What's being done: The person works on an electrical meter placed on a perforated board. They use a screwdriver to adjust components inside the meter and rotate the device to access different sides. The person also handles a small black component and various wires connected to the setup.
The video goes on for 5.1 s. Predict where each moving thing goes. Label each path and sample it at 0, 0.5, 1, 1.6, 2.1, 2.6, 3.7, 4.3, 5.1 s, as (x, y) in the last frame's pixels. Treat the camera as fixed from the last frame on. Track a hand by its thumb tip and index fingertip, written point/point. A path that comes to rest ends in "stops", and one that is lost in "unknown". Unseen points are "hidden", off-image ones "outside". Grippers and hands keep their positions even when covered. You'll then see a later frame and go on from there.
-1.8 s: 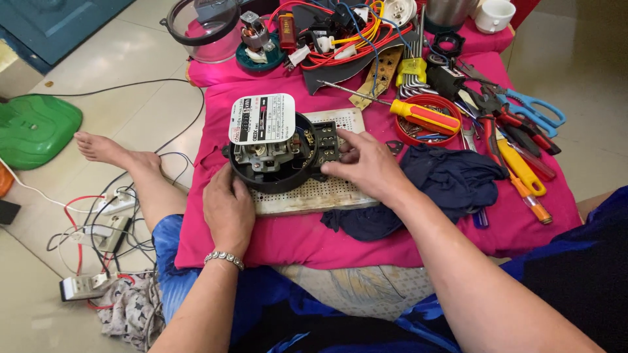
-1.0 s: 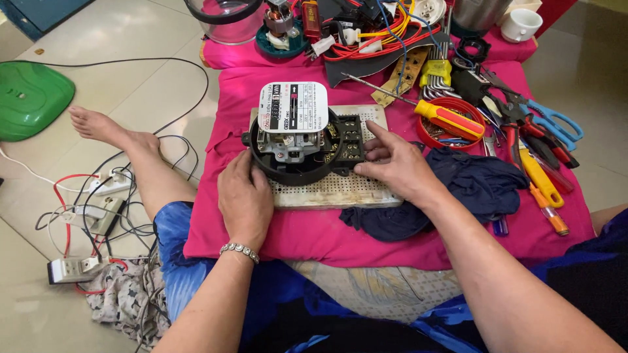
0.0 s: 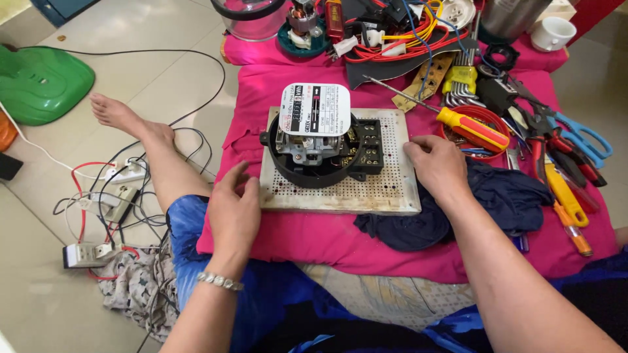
left hand: (255, 183)/(248, 164) (267, 188)/(263, 176) (267, 189)/(263, 176) (277, 180)/(272, 160) (277, 152)/(270, 140) (259, 120)/(271, 119) (266, 128)/(277, 114) (244, 168)/(265, 166) (251, 179)/(276, 178)
right hand: (406, 147)/(412, 143) (405, 145)/(411, 141) (406, 146)/(412, 141) (368, 123)/(371, 116) (372, 139)/(371, 138) (350, 180)/(355, 170) (333, 189)/(343, 183) (331, 191)/(345, 183) (328, 194)/(343, 186)

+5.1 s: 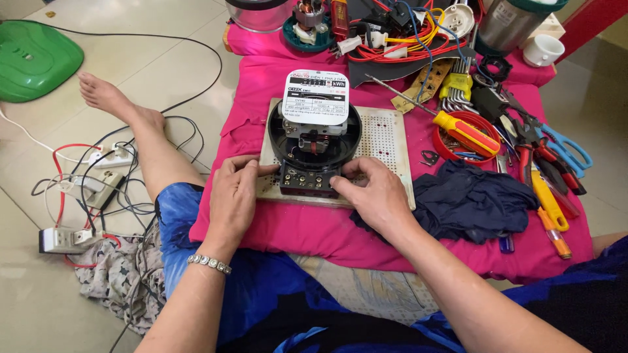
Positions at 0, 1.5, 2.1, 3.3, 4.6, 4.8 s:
left hand: (256, 162)/(279, 163) (278, 178)/(275, 170) stops
right hand: (330, 182)/(344, 176) (338, 177)/(347, 172) (371, 161)/(365, 153) (400, 152)/(408, 144) stops

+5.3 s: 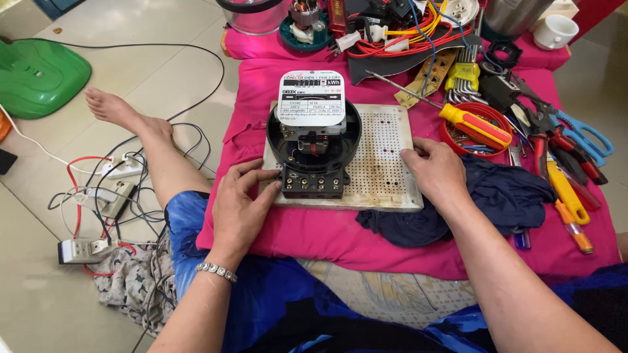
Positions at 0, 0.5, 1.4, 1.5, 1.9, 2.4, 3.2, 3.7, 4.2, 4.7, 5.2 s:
left hand: (280, 185)/(279, 173) (278, 184)/(278, 172) (277, 185)/(277, 172) (278, 184)/(276, 172) (278, 184)/(278, 173) (278, 184)/(278, 172) (278, 186)/(278, 173) (278, 186)/(278, 174) (277, 184)/(278, 173) (278, 184)/(277, 172) (249, 157)/(255, 143)
right hand: (403, 154)/(411, 145) (402, 153)/(410, 143) (402, 152)/(409, 142) (402, 152)/(409, 142) (402, 151)/(410, 143) (403, 152)/(409, 143) (385, 164)/(407, 147) (374, 184)/(403, 140) (376, 183)/(404, 139) (374, 183)/(402, 140) (395, 166)/(410, 141)

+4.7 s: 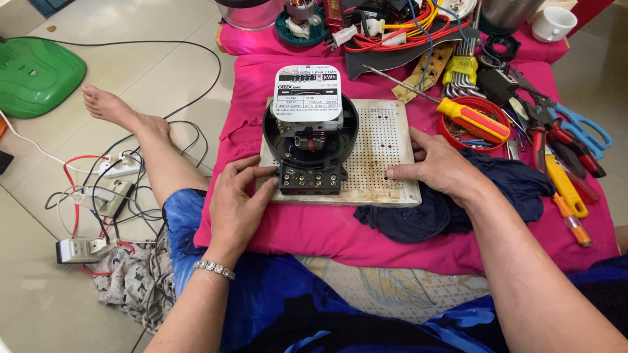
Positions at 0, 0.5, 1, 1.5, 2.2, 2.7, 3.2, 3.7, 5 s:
black electrical meter with white faceplate: (309, 130) (309, 130) (310, 131) (309, 129) (315, 138) (315, 141) (308, 153) (296, 154) (308, 141)
left hand: (275, 182)/(275, 169) (246, 154)/(252, 140) (279, 119)/(284, 90) (269, 127)/(279, 91) (290, 166)/(259, 127) (264, 119)/(263, 112) (259, 140)/(259, 149) (245, 164)/(248, 152) (284, 176)/(260, 160)
right hand: (372, 180)/(401, 136) (394, 162)/(408, 137) (321, 188)/(349, 211) (328, 194)/(349, 202) (369, 161)/(377, 181) (380, 162)/(377, 177) (368, 143)/(378, 164) (360, 156)/(380, 171) (357, 156)/(356, 147)

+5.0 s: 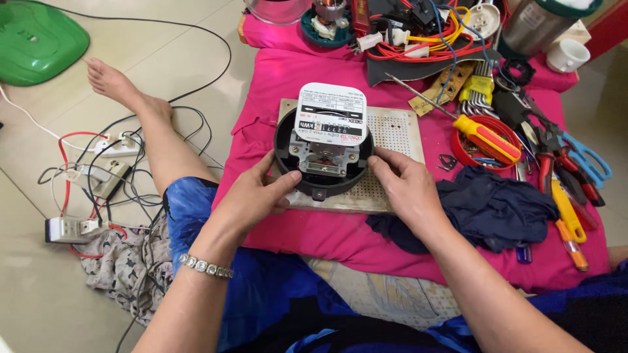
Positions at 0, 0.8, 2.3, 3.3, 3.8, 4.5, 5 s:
left hand: (298, 176)/(272, 156) (300, 189)/(268, 155) (267, 177)/(274, 154) (268, 178)/(274, 153) (269, 178)/(275, 154) (268, 178)/(275, 154) (279, 166)/(274, 148)
right hand: (373, 163)/(371, 153) (381, 167)/(378, 149) (357, 171)/(371, 142) (357, 172)/(371, 139) (356, 173)/(370, 140) (359, 173)/(371, 138) (356, 164)/(370, 132)

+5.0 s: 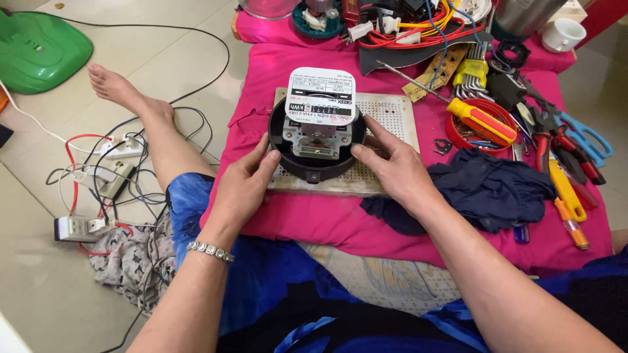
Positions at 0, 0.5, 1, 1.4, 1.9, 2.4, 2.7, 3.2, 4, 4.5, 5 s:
black electrical meter with white faceplate: (318, 127) (319, 128) (325, 117) (318, 117) stops
left hand: (276, 155)/(271, 138) (276, 156)/(270, 139) (288, 146)/(277, 129) (281, 138)/(274, 125) stops
right hand: (351, 148)/(365, 118) (357, 143)/(365, 126) (367, 132)/(372, 119) (363, 139)/(364, 119) (366, 143)/(365, 117) (364, 145)/(364, 118) (360, 146)/(362, 122) (366, 152)/(365, 129) (440, 156)/(417, 144) (434, 162)/(409, 150) (440, 152)/(420, 126)

